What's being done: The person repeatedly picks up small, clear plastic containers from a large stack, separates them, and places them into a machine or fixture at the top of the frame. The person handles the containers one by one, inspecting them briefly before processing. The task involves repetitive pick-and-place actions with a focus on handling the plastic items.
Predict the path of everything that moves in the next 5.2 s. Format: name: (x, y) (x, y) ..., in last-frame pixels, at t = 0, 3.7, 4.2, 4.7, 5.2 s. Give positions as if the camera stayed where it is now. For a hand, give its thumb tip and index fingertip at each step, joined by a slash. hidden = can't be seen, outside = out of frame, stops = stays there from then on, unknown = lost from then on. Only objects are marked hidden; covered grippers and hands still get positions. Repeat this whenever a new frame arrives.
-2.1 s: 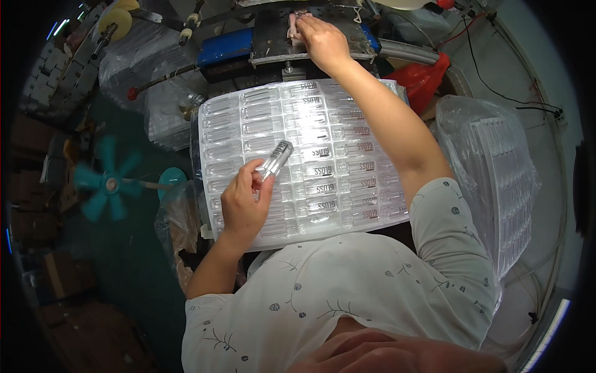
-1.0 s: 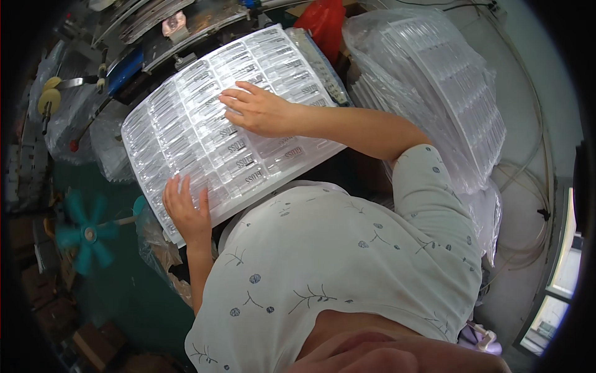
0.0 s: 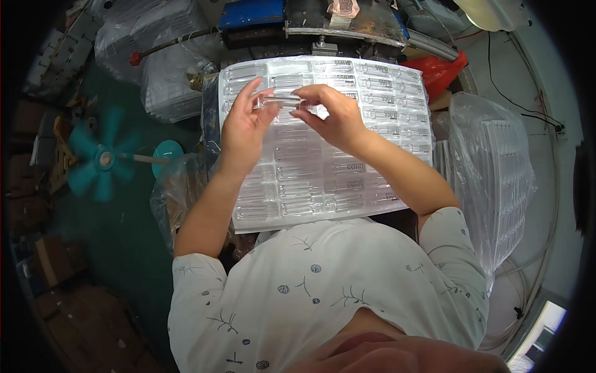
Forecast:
clear plastic gloss tube: (344, 6) (279, 46) (288, 64) stops
clear plastic gloss tube: (280, 101) (345, 2) stops
clear plastic gloss tube: (289, 81) (289, 81) (289, 81) (310, 75) (334, 68)
left hand: (272, 110)/(258, 86) (270, 48)/(263, 45) (273, 71)/(272, 60) (290, 82)/(287, 61) (320, 75)/(319, 43)
right hand: (296, 112)/(299, 94) (341, 15)/(346, 2) (314, 82)/(315, 70) (318, 84)/(320, 69) (342, 87)/(362, 56)

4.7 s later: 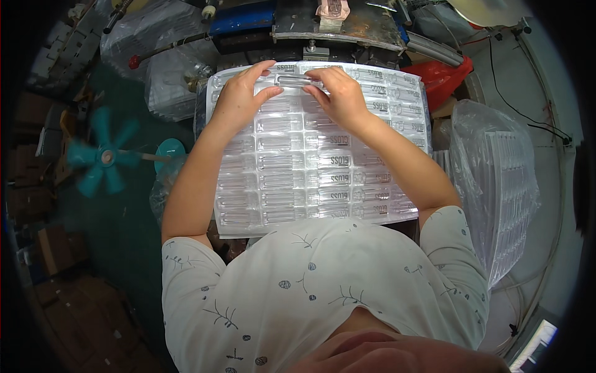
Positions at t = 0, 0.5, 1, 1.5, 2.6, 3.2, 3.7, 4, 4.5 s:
clear plastic gloss tube: (332, 7) (332, 7) (332, 7) (337, 0) (275, 85) hidden hidden hidden hidden
clear plastic gloss tube: (296, 81) (315, 74) (322, 78) (373, 30) (335, 6) (335, 6) (335, 6) (335, 6) (336, 1)
clear plastic gloss tube: (279, 104) (279, 104) (279, 104) (279, 104) (279, 104) (312, 75) (321, 77) (322, 81) (368, 18)
left hand: (277, 88)/(274, 66) (302, 82)/(302, 48) (318, 67)/(320, 56) outside (260, 91)/(260, 82) (319, 78)/(309, 49) (327, 79)/(323, 51) (316, 57)/(330, 62) (339, 7)/outside
right hand: (305, 90)/(308, 75) (326, 94)/(345, 61) (329, 99)/(340, 77) (370, 36)/(381, 26) (289, 111)/(290, 98) (320, 104)/(334, 68) (328, 106)/(347, 70) (329, 106)/(335, 86) (367, 23)/(378, 14)

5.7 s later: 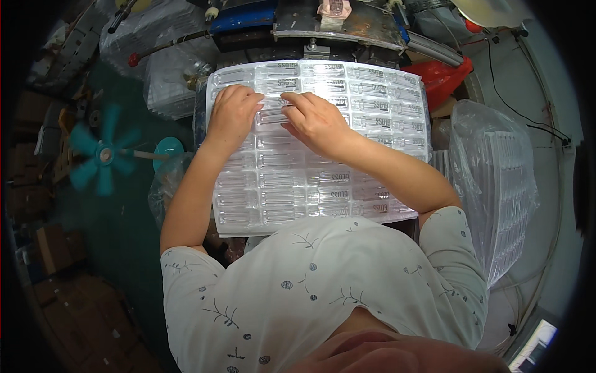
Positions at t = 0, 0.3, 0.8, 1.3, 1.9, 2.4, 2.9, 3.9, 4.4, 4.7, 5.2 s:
clear plastic gloss tube: (333, 7) (333, 7) (338, 1) (316, 44) (311, 58) (308, 68) (300, 69) (264, 99) (277, 120) stops
clear plastic gloss tube: (277, 116) (299, 92) (376, 56) (383, 60) (379, 73) (382, 74) (386, 71) (328, 17) hidden hidden hidden
clear plastic gloss tube: (278, 140) (278, 140) (278, 140) (278, 140) (278, 140) (278, 140) (278, 140) (278, 140) (278, 140) (279, 139) (301, 107)
left hand: (260, 108)/(262, 98) (274, 93)/(275, 84) (345, 5)/(329, 1) (303, 49)/(297, 40) unknown
right hand: (288, 125)/(288, 111) (309, 103)/(313, 89) (372, 68)/(385, 52) (378, 76)/(395, 60) (377, 86)/(393, 74) (380, 90)/(401, 77) (387, 76)/(408, 68) (334, 18)/(335, 5) (298, 137)/(302, 131) (292, 146)/(291, 131) (314, 134)/(322, 95)

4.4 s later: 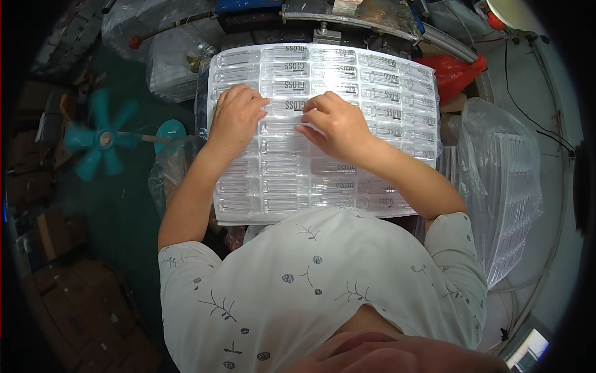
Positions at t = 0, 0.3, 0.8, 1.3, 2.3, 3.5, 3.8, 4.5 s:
clear plastic gloss tube: hidden hidden hidden hidden outside (285, 127) stops
clear plastic gloss tube: (283, 125) (284, 125) (309, 93) (313, 92) (397, 20) hidden hidden hidden
clear plastic gloss tube: (284, 145) (284, 145) (284, 145) (284, 145) (284, 145) (281, 146) (297, 112) (309, 103)
left hand: (263, 113)/(266, 102) (257, 111)/(260, 91) (294, 91)/(295, 62) (301, 89)/(300, 59) outside (253, 129)/(254, 115) (281, 120)/(272, 91) (300, 99)/(299, 73)
right hand: (304, 124)/(309, 118) (297, 133)/(297, 117) (321, 121)/(331, 80) (321, 122)/(340, 78) (394, 30)/(408, 23) (297, 154)/(294, 141) (305, 135)/(312, 110) (318, 134)/(330, 89)

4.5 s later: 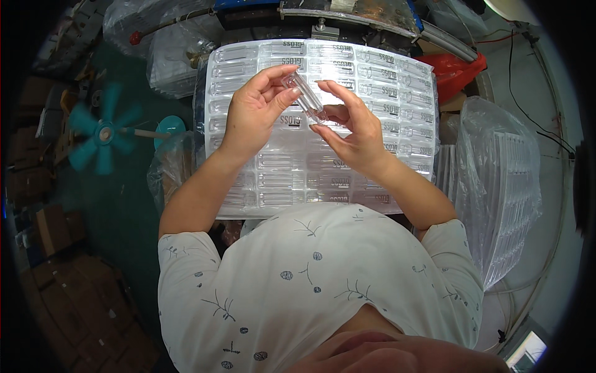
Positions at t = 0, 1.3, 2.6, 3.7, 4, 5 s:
clear plastic gloss tube: hidden outside outside (278, 84) (258, 104) (280, 143)
clear plastic gloss tube: (304, 97) (301, 150) (337, 152) outside outside outside
left hand: (295, 93)/(295, 67) (284, 120)/(299, 121) (326, 146)/(331, 138) (281, 99)/(268, 77) (253, 126)/(241, 107) (273, 146)/(274, 132)
right hand: (314, 128)/(325, 84) (309, 176)/(307, 161) (354, 159)/(356, 140) (353, 0)/outside outside (308, 154)/(303, 141)

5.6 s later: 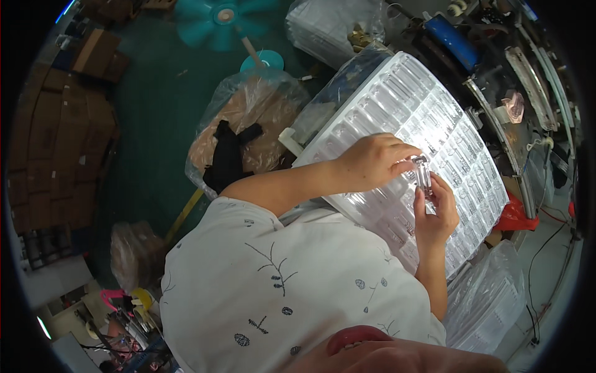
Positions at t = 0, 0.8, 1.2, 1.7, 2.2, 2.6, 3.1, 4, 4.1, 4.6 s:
clear plastic gloss tube: (513, 105) (513, 105) (513, 105) (513, 105) (521, 109) (429, 114) (384, 176) hidden hidden hidden
clear plastic gloss tube: (422, 173) (417, 175) (419, 178) (486, 173) (529, 153) (517, 105) hidden hidden hidden hidden
clear plastic gloss tube: (372, 190) (372, 190) (372, 190) (372, 190) (372, 190) (372, 190) (372, 190) (411, 187) (410, 189) (411, 193)
left hand: (410, 170)/(418, 153) (408, 164)/(419, 150) (408, 164)/(418, 151) (471, 118)/(466, 116) (516, 118)/(515, 101) (414, 111)/(422, 95) (370, 170)/(381, 162) (404, 186)/(416, 162) (404, 187)/(416, 162) (405, 185)/(412, 167)
right hand: (417, 190)/(430, 182) (406, 201)/(441, 179) (407, 203)/(442, 182) (477, 191)/(490, 186) (520, 152)/(529, 157) (507, 109)/(515, 109) (473, 173)/(481, 169) (399, 208)/(426, 191) (401, 209)/(432, 191) (403, 211)/(437, 194)

